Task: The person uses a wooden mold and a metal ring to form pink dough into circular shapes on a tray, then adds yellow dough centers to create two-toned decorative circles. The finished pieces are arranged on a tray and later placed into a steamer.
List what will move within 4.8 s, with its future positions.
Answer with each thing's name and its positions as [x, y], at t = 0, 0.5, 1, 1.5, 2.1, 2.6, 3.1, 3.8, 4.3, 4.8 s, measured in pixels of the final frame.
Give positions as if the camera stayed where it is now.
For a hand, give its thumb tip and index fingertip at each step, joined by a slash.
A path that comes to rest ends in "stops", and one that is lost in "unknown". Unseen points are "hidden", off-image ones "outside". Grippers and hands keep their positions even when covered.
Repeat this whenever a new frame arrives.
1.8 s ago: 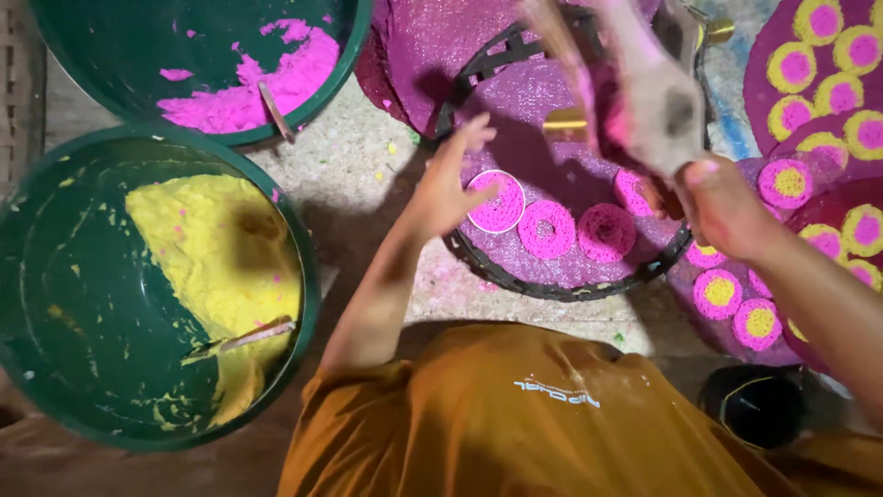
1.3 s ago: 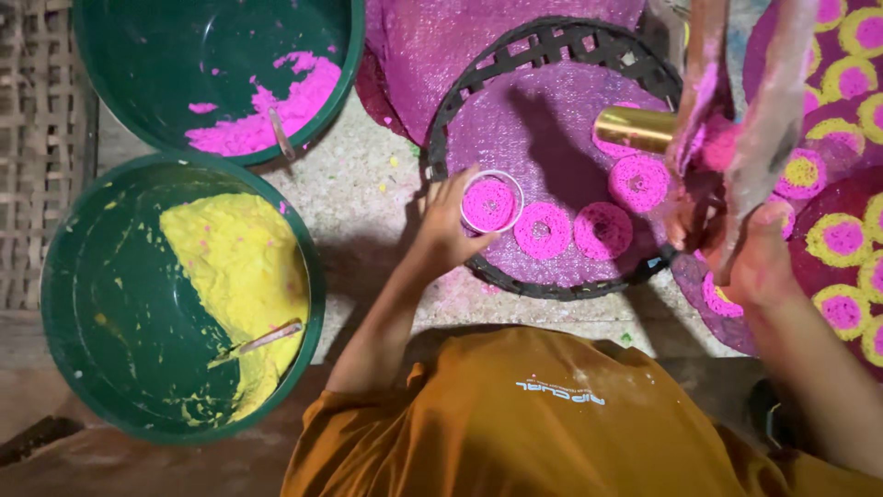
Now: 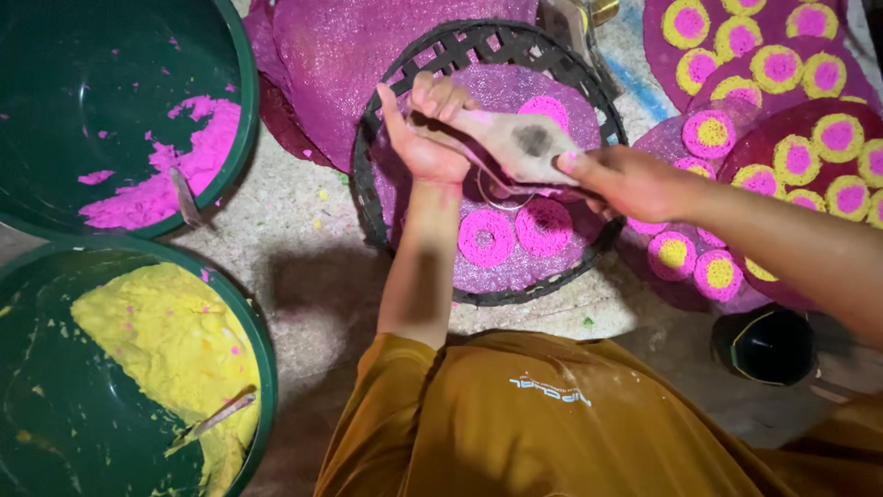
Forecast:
wooden dough press with brass nozzle: [524, 145] [534, 143] [526, 156] [589, 113] [723, 178] [751, 200] [530, 408] [29, 214] outside outside
thin metal ring: [505, 188] [505, 188] [505, 188] [505, 188] [506, 196] [448, 156] [416, 161] stops
left hand: [375, 87]/[419, 108] [406, 83]/[436, 106] [404, 93]/[431, 115] [473, 127]/[473, 117] [515, 229]/[496, 152] [474, 198]/[427, 120] [533, 408]/[527, 372] outside outside outside
right hand: [566, 160]/[590, 207] [570, 160]/[582, 159] [563, 175]/[570, 190] [626, 146]/[613, 155] [746, 245]/[684, 245] [757, 273]/[701, 268] [586, 422]/[579, 357] [125, 187]/[222, 207] outside/[18, 169] outside/[34, 170]

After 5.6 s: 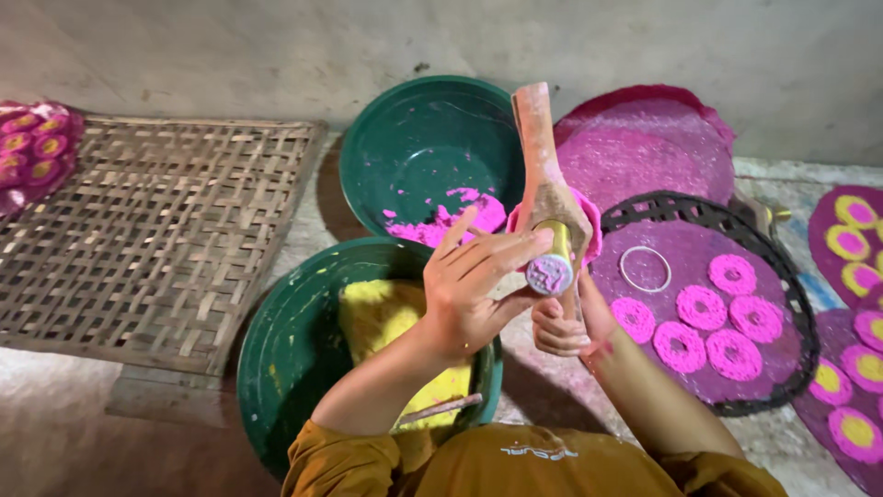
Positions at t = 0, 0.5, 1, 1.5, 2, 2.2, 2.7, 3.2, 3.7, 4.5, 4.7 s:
wooden dough press with brass nozzle: [552, 221] [518, 362] [540, 480] [397, 230] [430, 205] [416, 201] [429, 193] [435, 201] [431, 208] stops
left hand: [550, 296]/[543, 239] [549, 420]/[569, 368] [506, 454]/[527, 423] [380, 250]/[393, 227] [422, 243]/[433, 232] [430, 244]/[424, 225] [432, 210]/[393, 156] [433, 220]/[409, 171] [432, 223]/[401, 177] [438, 230]/[395, 180] [440, 232]/[389, 182]
right hand: [581, 252]/[566, 316] [576, 402]/[586, 353] [597, 463]/[588, 457] [590, 254]/[590, 237] [501, 163]/[477, 132] [502, 148]/[501, 142] [462, 240]/[452, 221] [457, 207]/[454, 194] [448, 225]/[437, 211] [453, 230]/[453, 220] [470, 219]/[468, 210]

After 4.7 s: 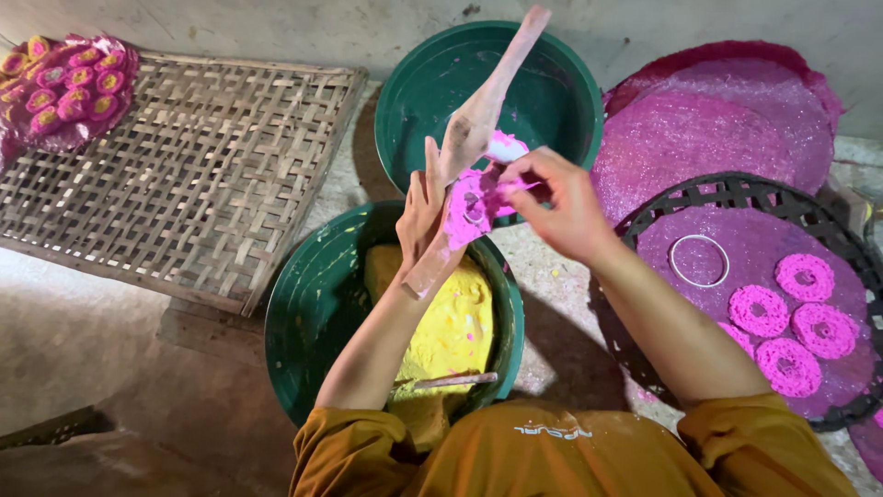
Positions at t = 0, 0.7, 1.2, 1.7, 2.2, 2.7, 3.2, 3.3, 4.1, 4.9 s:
wooden dough press with brass nozzle: [469, 182] [473, 263] [476, 305] [404, 327] [387, 331] [426, 130] [385, 138] [387, 129] [388, 130] [380, 136]
long wooden spatula with pink dough: hidden hidden hidden [592, 271] [631, 321] [633, 214] [555, 167] [543, 188] [579, 227] [573, 215]
green basin of pink dough: [488, 121] [488, 121] [488, 121] [572, 166] [590, 186] [584, 154] [523, 123] stops
left hand: [476, 202]/[424, 144] [483, 253]/[441, 215] [474, 305]/[427, 252] [432, 322]/[404, 283] [438, 343]/[433, 318] [445, 155]/[445, 146] [411, 147]/[416, 149] [412, 146]/[413, 146] [414, 147]/[410, 143] [406, 149]/[400, 146]
right hand: [508, 193]/[507, 181] [540, 181]/[536, 172] [500, 246]/[486, 243] [627, 297]/[616, 278] [680, 376]/[671, 338] [640, 271]/[644, 259] [582, 222]/[588, 191] [575, 233]/[555, 196] [613, 270]/[607, 275] [580, 232]/[580, 261]

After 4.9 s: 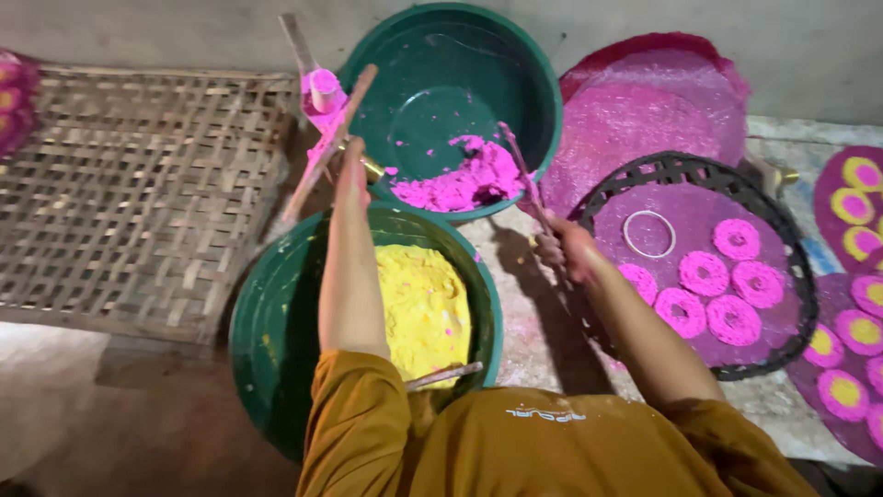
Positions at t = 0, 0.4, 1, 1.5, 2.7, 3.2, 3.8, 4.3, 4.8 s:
wooden dough press with brass nozzle: [328, 127] [335, 124] [436, 333] [509, 388] [515, 368] [502, 359] [505, 357] [511, 356] [517, 352]
long wooden spatula with pink dough: [533, 193] [614, 273] [743, 369] [696, 486] [746, 471] [710, 495] outside outside outside
left hand: [359, 139]/[351, 137] [364, 137]/[346, 126] [440, 312]/[389, 295] [506, 362]/[495, 361] [513, 351]/[481, 325] [501, 341]/[469, 320] [505, 341]/[473, 316] [510, 336]/[482, 314] [514, 335]/[489, 304]
right hand: [541, 209]/[544, 236] [646, 326]/[632, 296] [741, 380]/[732, 360] outside [665, 461]/[672, 451] [645, 471]/[669, 473] [643, 490]/[669, 493] [648, 483]/[669, 489] [645, 480]/[666, 480]

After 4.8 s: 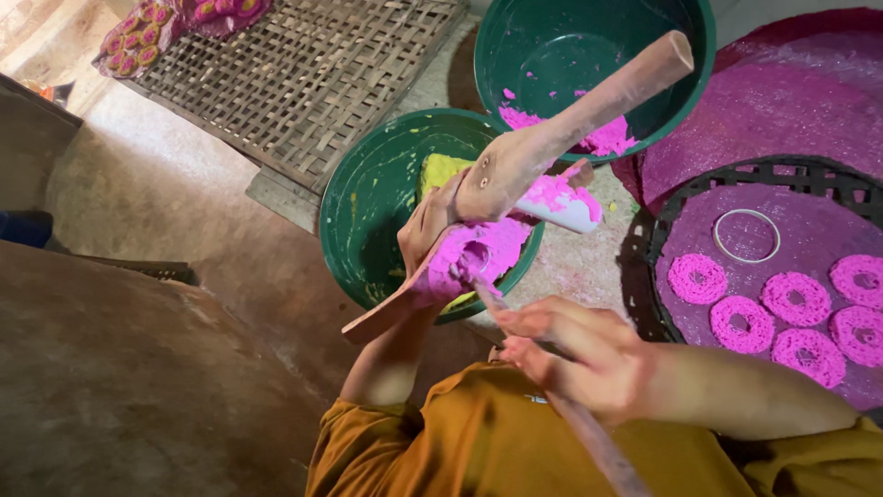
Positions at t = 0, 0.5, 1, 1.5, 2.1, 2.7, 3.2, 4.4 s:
wooden dough press with brass nozzle: [477, 226] [380, 149] [422, 157] [423, 153] [377, 78] [464, 41] [470, 41] [472, 49]
long wooden spatula with pink dough: [552, 380] [687, 273] [599, 290] [687, 297] [732, 134] [615, 131] [606, 175] [544, 128]
green basin of pink dough: [593, 52] [593, 52] [593, 52] [593, 52] [593, 52] [593, 52] [580, 65] [582, 53]
left hand: [482, 214]/[462, 171] [415, 179]/[406, 134] [436, 211]/[479, 147] [435, 206]/[478, 146] [405, 115]/[420, 87] [477, 67]/[478, 56] [486, 65]/[482, 60] [488, 80]/[487, 71]
right hand: [521, 337]/[537, 342] [631, 224]/[630, 213] [585, 286]/[561, 269] [655, 289]/[616, 266] [698, 239]/[664, 217] [673, 125]/[655, 130] [651, 191]/[640, 181] [563, 140]/[544, 125]

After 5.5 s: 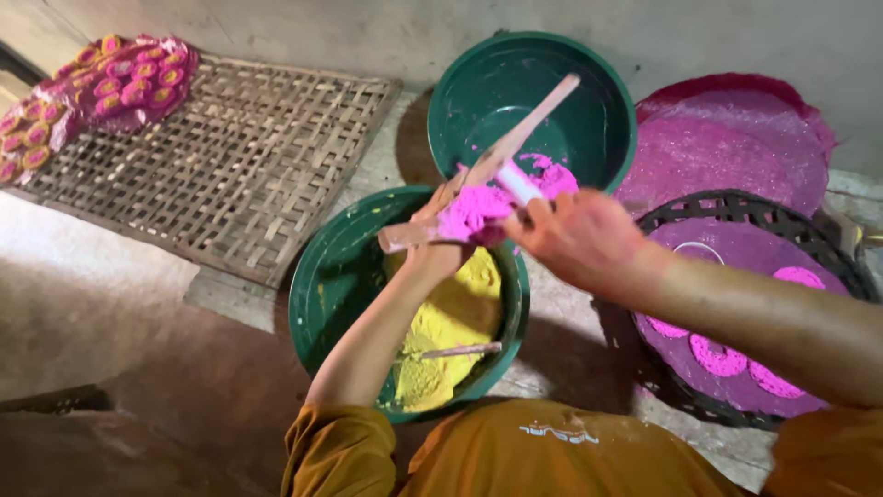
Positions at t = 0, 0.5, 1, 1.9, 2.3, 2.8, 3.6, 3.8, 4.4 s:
wooden dough press with brass nozzle: [472, 200] [448, 206] [471, 215] [477, 251] [479, 274] [483, 273] [414, 221] [434, 203] [451, 166]
long wooden spatula with pink dough: [508, 228] [510, 255] [543, 252] [568, 242] [562, 284] [572, 281] [557, 255] [487, 199] [505, 229]
left hand: [486, 222]/[479, 176] [465, 230]/[448, 194] [503, 239]/[459, 193] [495, 277]/[469, 228] [510, 305]/[486, 247] [497, 298]/[486, 258] [443, 248]/[417, 204] [452, 225]/[422, 183] [460, 169]/[448, 138]
right hand: [544, 227]/[519, 211] [538, 289]/[522, 245] [574, 292]/[561, 252] [615, 247]/[586, 232] [534, 302]/[526, 276] [540, 305]/[534, 292] [618, 286]/[582, 241] [518, 248]/[498, 202] [522, 265]/[519, 231]

